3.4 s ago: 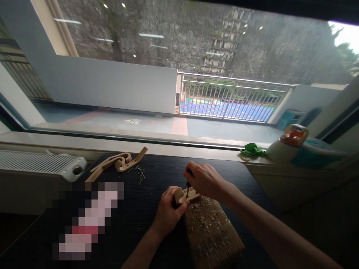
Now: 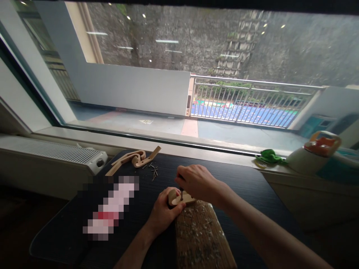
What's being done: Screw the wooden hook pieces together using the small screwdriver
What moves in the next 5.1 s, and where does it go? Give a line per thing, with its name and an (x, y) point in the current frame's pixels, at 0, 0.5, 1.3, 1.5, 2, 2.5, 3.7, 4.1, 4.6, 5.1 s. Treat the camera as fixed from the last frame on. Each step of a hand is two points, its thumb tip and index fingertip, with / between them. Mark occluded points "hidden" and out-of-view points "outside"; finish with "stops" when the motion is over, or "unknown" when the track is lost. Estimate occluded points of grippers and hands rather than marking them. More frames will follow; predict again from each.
right hand: (177, 178)/(181, 180) (177, 184)/(179, 187) (175, 183)/(180, 186) (177, 177)/(184, 182) (176, 180)/(180, 183) (173, 183)/(178, 186) (176, 171)/(181, 177) (173, 183)/(180, 187) (175, 175)/(184, 180) (179, 172)/(185, 178)

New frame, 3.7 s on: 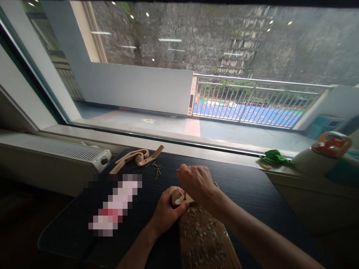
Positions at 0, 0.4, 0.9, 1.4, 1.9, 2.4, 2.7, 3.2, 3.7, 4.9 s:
tape-wrapped brown block: (206, 238) (205, 235) (205, 233) (205, 232) (204, 234) (206, 235) (204, 231) (204, 230) (205, 234) (205, 236)
right hand: (181, 170)/(185, 177) (178, 182)/(185, 186) (180, 175)/(188, 179) (184, 172)/(189, 178) (182, 180)/(187, 183) (185, 181)/(188, 183) (183, 180)/(186, 183) (182, 181)/(186, 185) (182, 177)/(188, 179) (186, 186)/(190, 189)

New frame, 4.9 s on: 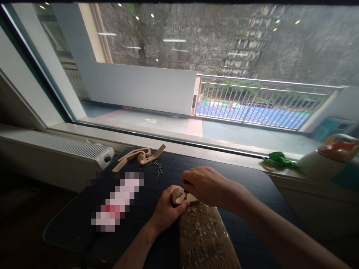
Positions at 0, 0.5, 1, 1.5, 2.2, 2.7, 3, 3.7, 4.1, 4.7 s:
left hand: (186, 202)/(183, 195) (186, 202)/(183, 195) (186, 201)/(183, 195) (186, 202)/(182, 196) (187, 202)/(183, 196) (187, 201)/(183, 196) (187, 206)/(182, 203) (186, 208)/(185, 200) (186, 207)/(183, 206) (186, 210)/(185, 204)
right hand: (186, 184)/(190, 188) (183, 179)/(188, 181) (183, 174)/(189, 176) (187, 179)/(187, 182) (185, 179)/(186, 180) (185, 177)/(189, 177) (192, 190)/(191, 193) (187, 190)/(192, 190) (188, 195)/(189, 200) (189, 199)/(188, 197)

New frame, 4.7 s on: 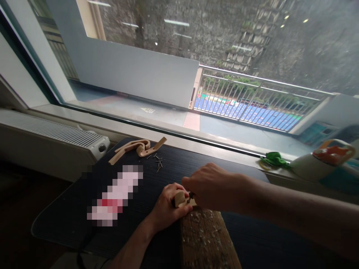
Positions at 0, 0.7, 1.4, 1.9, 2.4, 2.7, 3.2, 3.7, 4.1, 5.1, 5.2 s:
right hand: (196, 199)/(195, 195) (197, 194)/(195, 192) (198, 192)/(198, 194) (199, 199)/(198, 202) (195, 189)/(199, 190) (198, 194)/(197, 197) (193, 189)/(198, 191) (200, 197)/(203, 199) (202, 197)/(201, 197) (198, 201)/(191, 196) (194, 200)/(190, 199)

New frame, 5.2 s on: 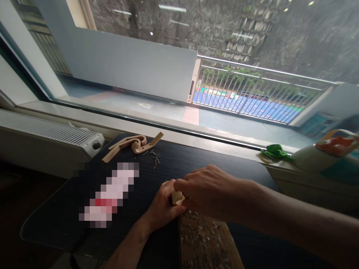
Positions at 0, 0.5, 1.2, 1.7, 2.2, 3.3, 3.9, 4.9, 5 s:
curved wooden hook: (178, 198) (185, 197) (182, 198) (184, 198) stops
left hand: (187, 204)/(181, 203) (187, 204)/(186, 196) (187, 204)/(184, 198) (188, 203)/(185, 197) stops
right hand: (190, 198)/(186, 197) (182, 180)/(190, 179) (185, 188)/(190, 186) (197, 195)/(194, 194) (193, 189)/(196, 190) (203, 195)/(200, 199) (198, 195)/(198, 196) (203, 192)/(200, 196) (202, 190)/(198, 194)

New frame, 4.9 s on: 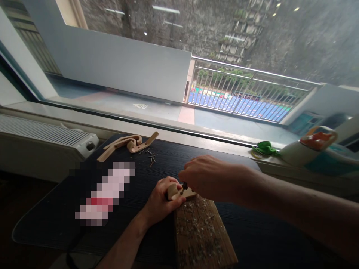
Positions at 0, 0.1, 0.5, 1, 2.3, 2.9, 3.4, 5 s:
small black-handled screwdriver: (185, 186) (186, 184) (187, 186) (188, 185) (198, 171) (217, 177) (221, 175) hidden
curved wooden hook: (181, 194) (182, 192) (181, 193) (182, 193) (188, 191) (188, 191) (187, 186) (180, 206)
tape-wrapped brown block: (202, 231) (202, 230) (202, 230) (202, 229) (202, 226) (201, 222) (206, 222) (180, 188)
left hand: (184, 197)/(182, 191) (184, 197)/(182, 190) (183, 198)/(182, 190) (184, 198)/(183, 190) (184, 199)/(183, 190) (186, 201)/(186, 191) (184, 195)/(182, 188) (175, 214)/(170, 181)
right hand: (197, 185)/(194, 188) (196, 184)/(193, 187) (192, 181)/(197, 185) (197, 183)/(195, 188) (200, 175)/(205, 179) (211, 180)/(211, 178) (220, 182)/(217, 177) unknown

